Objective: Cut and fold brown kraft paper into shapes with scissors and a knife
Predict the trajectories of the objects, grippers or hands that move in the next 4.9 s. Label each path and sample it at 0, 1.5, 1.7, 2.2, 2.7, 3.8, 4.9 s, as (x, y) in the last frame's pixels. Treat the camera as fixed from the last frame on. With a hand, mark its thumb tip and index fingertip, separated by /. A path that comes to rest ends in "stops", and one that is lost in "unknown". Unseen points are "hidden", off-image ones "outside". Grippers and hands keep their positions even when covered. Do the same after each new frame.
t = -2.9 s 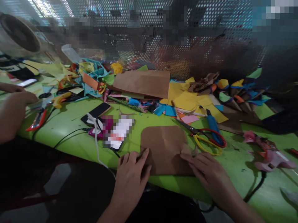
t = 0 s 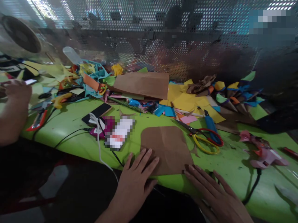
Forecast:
brown kraft paper with rounded corners: (165, 150) (165, 148) (165, 148) (163, 147) (168, 167) (166, 143) (161, 141)
left hand: (150, 175)/(160, 159) (155, 172)/(161, 164) (147, 160)/(146, 143) (147, 164)/(138, 141) (147, 182)/(160, 175) (145, 153)/(140, 139) (155, 153)/(158, 143)
right hand: (195, 194)/(185, 172) (191, 171)/(181, 165) (188, 167)/(185, 151) (190, 161)/(198, 139) (194, 179)/(181, 176) (186, 147)/(190, 129) (171, 157)/(165, 142)

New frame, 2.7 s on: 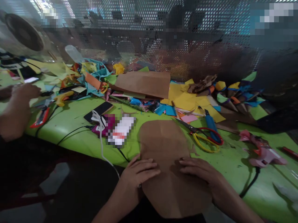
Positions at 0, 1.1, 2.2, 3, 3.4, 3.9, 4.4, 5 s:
brown kraft paper with rounded corners: (169, 164) (166, 141) (162, 139) (166, 131) (184, 133) (188, 136) (188, 134) (181, 153)
left hand: (147, 179)/(160, 172) (146, 150)/(142, 136) (156, 151)/(158, 141) (160, 121)/(155, 123) (172, 125)/(169, 124) (177, 123)/(176, 124) (174, 120)/(173, 124) (174, 131)/(173, 134)
right hand: (193, 176)/(181, 173) (186, 145)/(190, 128) (171, 155)/(166, 140) (196, 138)/(206, 121) (197, 133)/(196, 126) (210, 131)/(204, 126) (203, 135)/(197, 133) (206, 137)/(206, 138)

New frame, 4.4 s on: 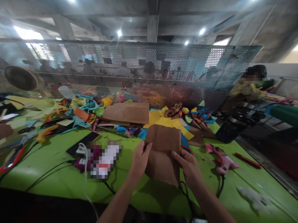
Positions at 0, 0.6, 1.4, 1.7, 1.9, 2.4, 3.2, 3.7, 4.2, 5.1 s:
brown kraft paper with rounded corners: (162, 154) (159, 172) (158, 153) (161, 159) (161, 158) (159, 165) (147, 169) (148, 169) (149, 166) (143, 162)
blue utility knife: (184, 142) (184, 142) (184, 142) (184, 142) (184, 142) (184, 142) (184, 141) (186, 137) (193, 148) (191, 181)
left hand: (151, 143)/(151, 147) (152, 152)/(153, 155) (146, 143)/(146, 146) (150, 146)/(148, 149) (150, 145)/(146, 149) (149, 148)/(145, 154) (143, 152)/(144, 152) (156, 175)/(155, 159) (158, 177)/(157, 159) (158, 174)/(164, 164)
right hand: (172, 152)/(170, 151) (174, 153)/(177, 155) (166, 158)/(164, 154) (171, 153)/(169, 150) (177, 149)/(175, 150) (179, 152)/(182, 159) (184, 143)/(186, 141) (184, 141)/(188, 135) (191, 150)/(189, 138) (196, 186)/(183, 173)

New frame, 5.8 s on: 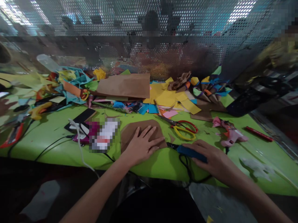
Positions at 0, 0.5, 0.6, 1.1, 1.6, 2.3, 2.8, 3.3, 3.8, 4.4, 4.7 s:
blue utility knife: (190, 152) (189, 153) (188, 154) (180, 156) (178, 160) (174, 163) (168, 166) (154, 171) (140, 176) (124, 187) (112, 195)
right hand: (195, 155)/(183, 146) (193, 156)/(181, 148) (192, 156)/(181, 148) (188, 159)/(176, 150) (185, 163)/(173, 153) (182, 162)/(171, 153) (179, 165)/(168, 154) (172, 168)/(160, 157) (164, 171)/(153, 160) (159, 172)/(149, 161) (154, 174)/(144, 163)

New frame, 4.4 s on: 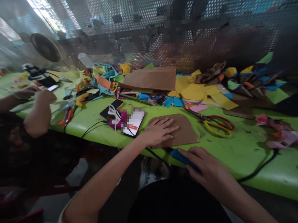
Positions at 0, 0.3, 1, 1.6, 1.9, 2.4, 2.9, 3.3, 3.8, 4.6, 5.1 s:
brown kraft paper with rounded corners: (172, 131) (172, 131) (173, 131) (171, 126) (175, 107) (177, 99) (187, 105) (191, 108) (193, 108) (179, 99) (178, 96)
blue utility knife: (183, 159) (177, 163) (222, 127) (236, 104) (284, 101) stops
scissors with red and yellow handles: (208, 121) (208, 121) (208, 121) (208, 121) (207, 120) (208, 118) (221, 106) (224, 104) (227, 106) (231, 106) (207, 121)
right hand: (190, 163)/(178, 151) (185, 163)/(174, 152) (217, 136)/(210, 123) (228, 111)/(224, 104) (214, 123)/(205, 117) (218, 122)/(209, 113) (217, 104)/(214, 104) (209, 106)/(217, 103) (209, 108)/(220, 102) (220, 110)/(218, 103) (209, 124)/(205, 116)

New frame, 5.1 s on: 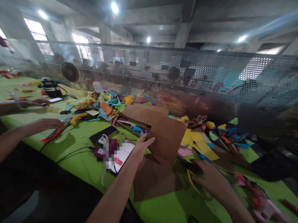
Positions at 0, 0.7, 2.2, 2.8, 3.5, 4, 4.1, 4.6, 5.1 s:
brown kraft paper with rounded corners: (167, 139) (172, 144) (174, 146) (161, 134) (168, 143) (171, 150) (172, 150) (166, 140) (180, 146)
scissors with red and yellow handles: (192, 170) (191, 173) (191, 173) (202, 174) (214, 175) (208, 184) (206, 184) (200, 181) (202, 186)
left hand: (156, 138)/(156, 134) (163, 145)/(162, 140) (165, 147)/(163, 143) (154, 137)/(152, 133) (159, 142)/(159, 138) (162, 147)/(162, 144) (163, 149)/(164, 144) (160, 141)/(159, 137) (170, 148)/(169, 140)
right hand: (194, 174)/(191, 163) (184, 151)/(186, 140) (186, 153)/(187, 145) unknown

